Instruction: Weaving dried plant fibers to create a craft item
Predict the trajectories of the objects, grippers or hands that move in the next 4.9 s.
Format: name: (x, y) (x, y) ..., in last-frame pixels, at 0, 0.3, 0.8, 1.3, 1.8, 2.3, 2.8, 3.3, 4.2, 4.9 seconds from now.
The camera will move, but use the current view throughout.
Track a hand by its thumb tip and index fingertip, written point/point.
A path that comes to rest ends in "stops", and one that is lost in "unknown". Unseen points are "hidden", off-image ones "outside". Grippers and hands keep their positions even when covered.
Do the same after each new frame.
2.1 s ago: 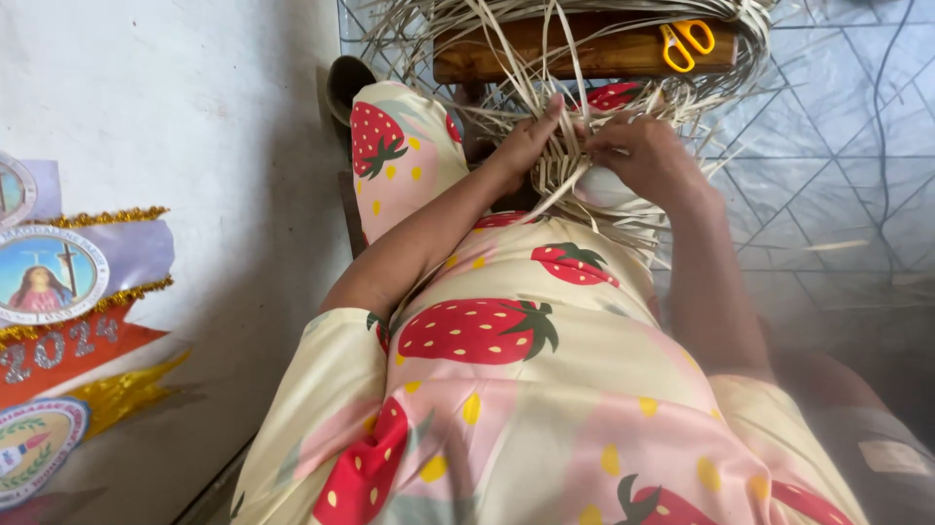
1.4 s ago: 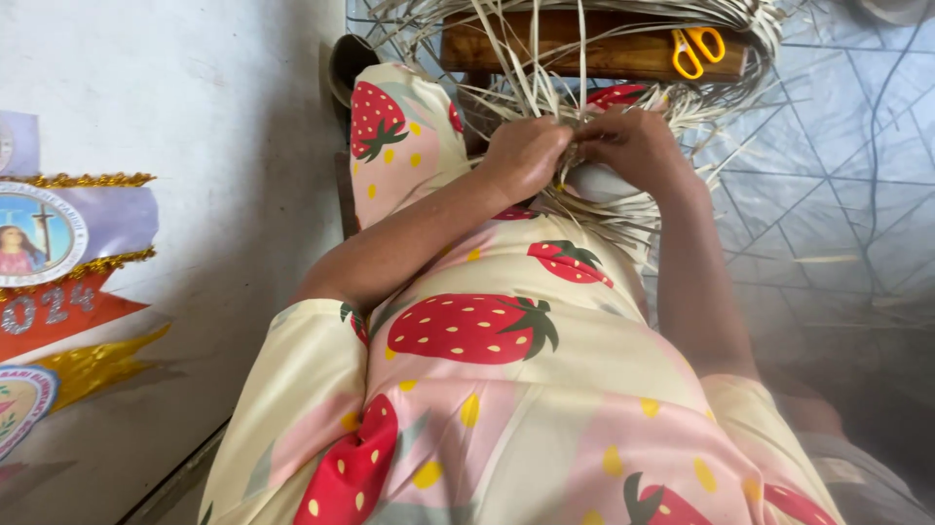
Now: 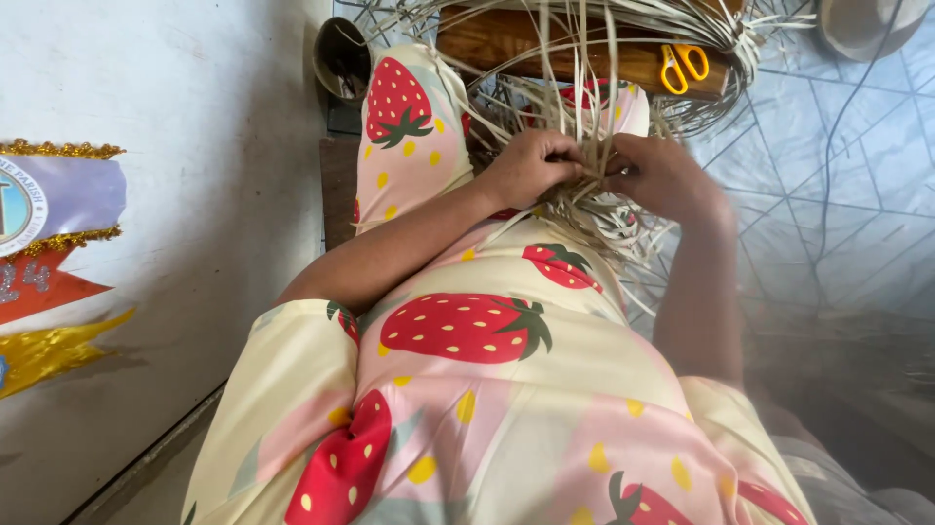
partly woven dried fiber craft: (592, 187) (591, 187) (584, 166) (598, 171) (598, 186) (600, 187) (592, 189) (597, 190) (608, 191) (609, 187)
left hand: (578, 171)/(579, 169) (556, 154)/(550, 139) (566, 156)/(551, 154) (583, 177)/(564, 178) (581, 184)/(572, 188) (580, 183)/(586, 186) (564, 167)/(579, 160) (585, 189)/(581, 184) (578, 175)/(582, 178) (574, 185)/(569, 182)
right hand: (603, 193)/(611, 176) (611, 198)/(618, 184) (612, 156)/(609, 149) (593, 175)/(608, 167) (592, 189)/(603, 175) (587, 186)/(599, 176) (593, 182)/(608, 174) (597, 172)/(607, 173) (616, 164)/(611, 160) (719, 91)/(750, 57)

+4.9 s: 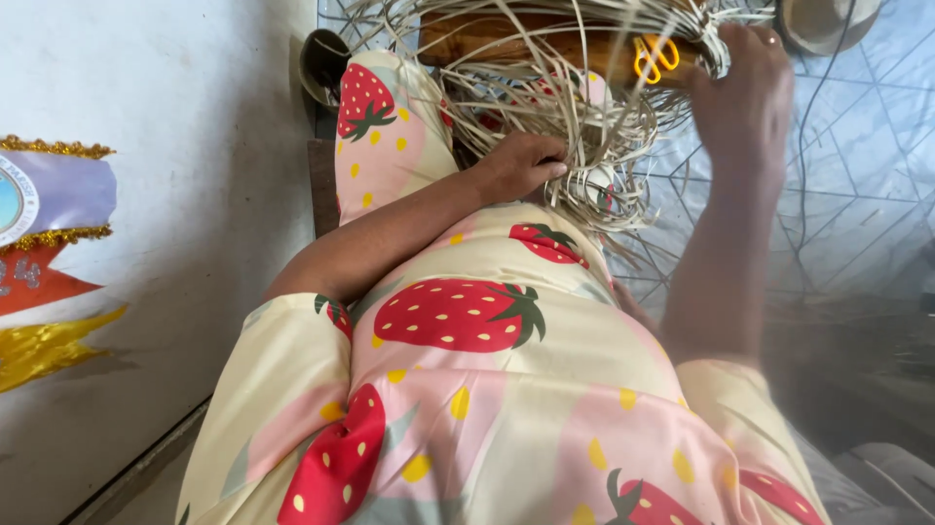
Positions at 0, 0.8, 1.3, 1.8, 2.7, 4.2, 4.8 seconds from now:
partly woven dried fiber craft: (592, 175) (581, 177) (578, 174) (572, 176) (574, 178) (577, 175) (568, 169)
left hand: (557, 175)/(552, 172) (565, 168)/(564, 163) (561, 162)/(563, 165) (568, 158)/(571, 148) (568, 163)/(570, 156) (559, 151)/(563, 148) (561, 147)/(563, 157)
right hand: (692, 73)/(719, 37) (581, 141)/(589, 135) (557, 196)/(558, 186) (563, 189)/(568, 184) (583, 155)/(583, 153) (588, 163)/(604, 160) (565, 187)/(569, 176)

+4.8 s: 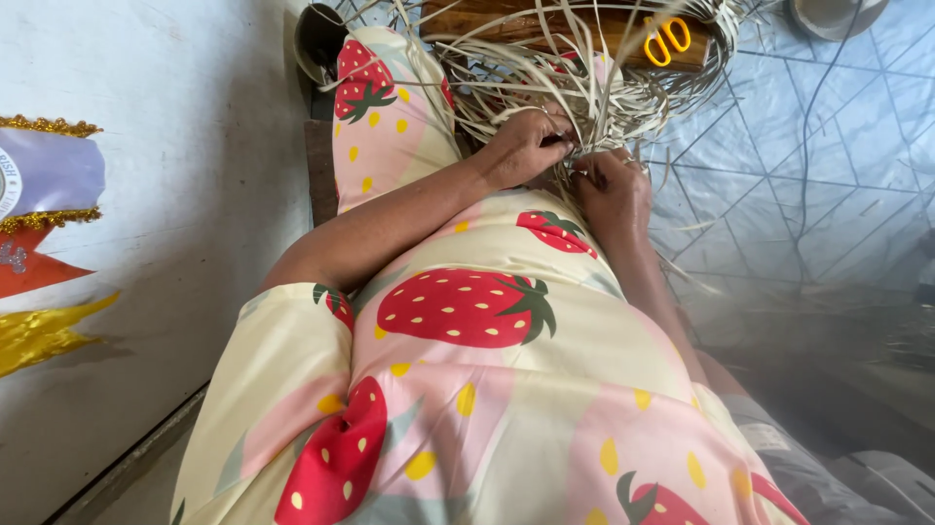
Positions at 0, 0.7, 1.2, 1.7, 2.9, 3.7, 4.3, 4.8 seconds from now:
left hand: (576, 138)/(577, 148) (578, 148)/(587, 146) (572, 147)/(577, 148) (565, 159)/(572, 155) (571, 142)/(580, 137) (576, 139)/(582, 138) (560, 160)/(567, 150) (557, 155)/(566, 147)
right hand: (576, 179)/(581, 168) (594, 150)/(595, 157) (591, 146)/(596, 143) (601, 131)/(599, 123) (599, 163)/(618, 159) (564, 177)/(569, 170) (617, 118)/(614, 109) (620, 129)/(627, 104)

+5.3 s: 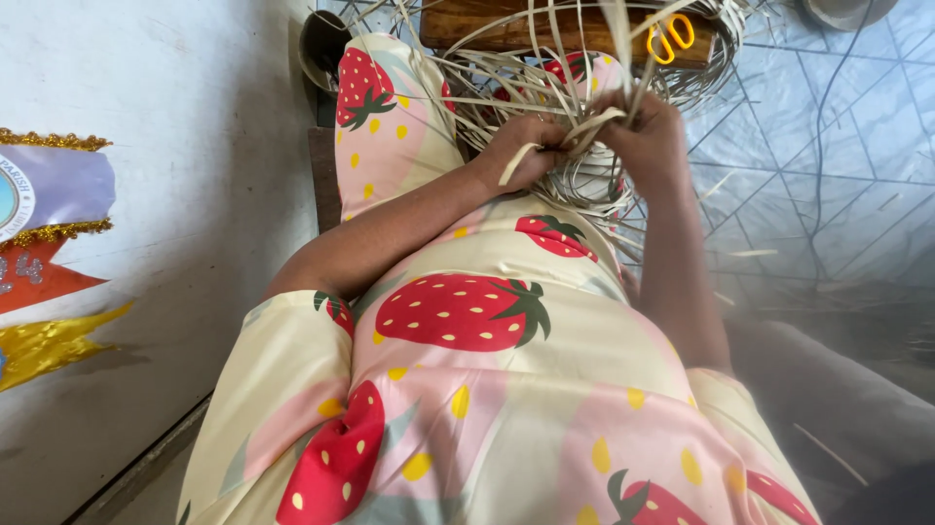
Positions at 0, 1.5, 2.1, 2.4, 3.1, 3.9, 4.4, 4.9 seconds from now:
partly woven dried fiber craft: (589, 163) (589, 166) (595, 168) (595, 169) (579, 164) (577, 160) (551, 152) (562, 150)
left hand: (559, 162)/(568, 151) (566, 154)/(566, 153) (566, 173)/(561, 168) (573, 164)/(573, 155) (572, 154)/(571, 153) (568, 149)/(569, 139) (599, 45)/(596, 33) unknown
right hand: (600, 125)/(605, 104) (612, 149)/(622, 148) (614, 125)/(619, 121) (600, 169)/(608, 129) (574, 164)/(594, 165) (582, 168)/(590, 154) (535, 191)/(554, 196) (545, 184)/(563, 187)

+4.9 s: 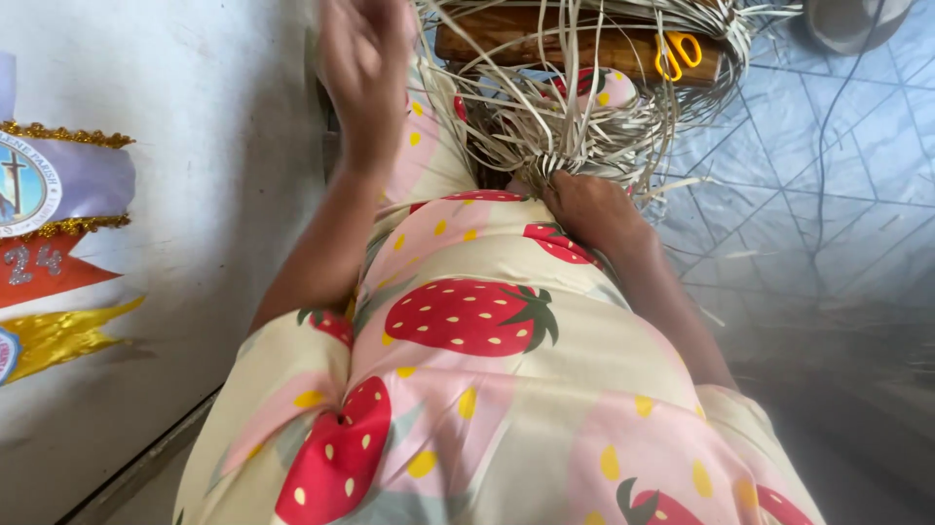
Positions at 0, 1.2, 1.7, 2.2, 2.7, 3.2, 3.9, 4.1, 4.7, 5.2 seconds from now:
partly woven dried fiber craft: (567, 157) (594, 156) (600, 153) (600, 153) (601, 161) (608, 169) (579, 168) (578, 168) (583, 178) (586, 178)
right hand: (550, 191)/(568, 194) (557, 194)/(570, 197) (566, 185)/(580, 193) (652, 218)/(660, 215) (605, 149)/(611, 139) (575, 214)/(580, 183) (563, 180)/(570, 175) (563, 182)/(567, 176) (595, 163)/(588, 166) (608, 158)/(605, 153)

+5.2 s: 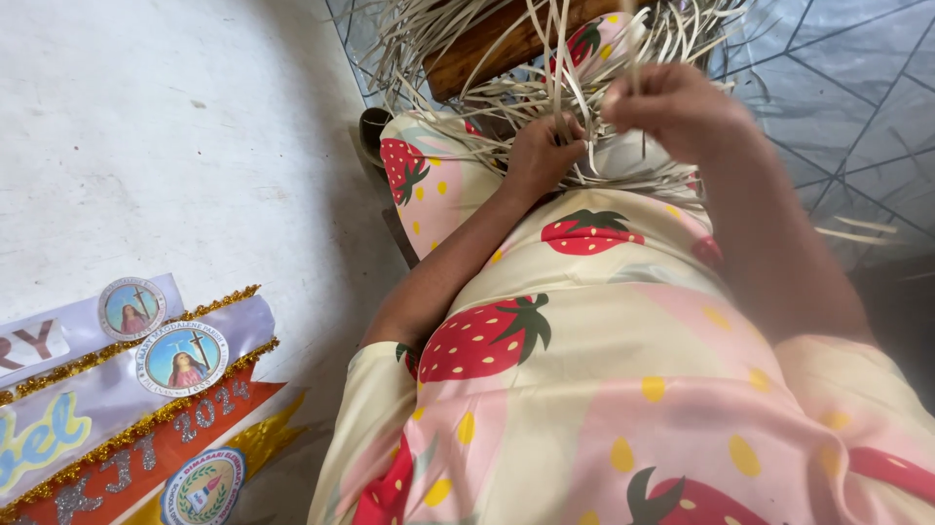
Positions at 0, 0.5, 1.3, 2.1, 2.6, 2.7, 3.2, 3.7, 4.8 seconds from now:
left hand: (580, 150)/(580, 147) (580, 153)/(581, 144) (575, 129)/(573, 139) (580, 149)/(571, 146) (576, 148)/(568, 143) (576, 149)/(576, 135) (575, 131)/(568, 136) (572, 133)/(570, 133) (575, 130)/(570, 122)
right hand: (610, 117)/(608, 111) (599, 131)/(609, 123) (592, 168)/(609, 165) (595, 104)/(597, 111) (586, 135)/(595, 121) (598, 154)/(599, 141) (611, 126)/(629, 120) (609, 134)/(607, 114) (616, 155)/(609, 129)

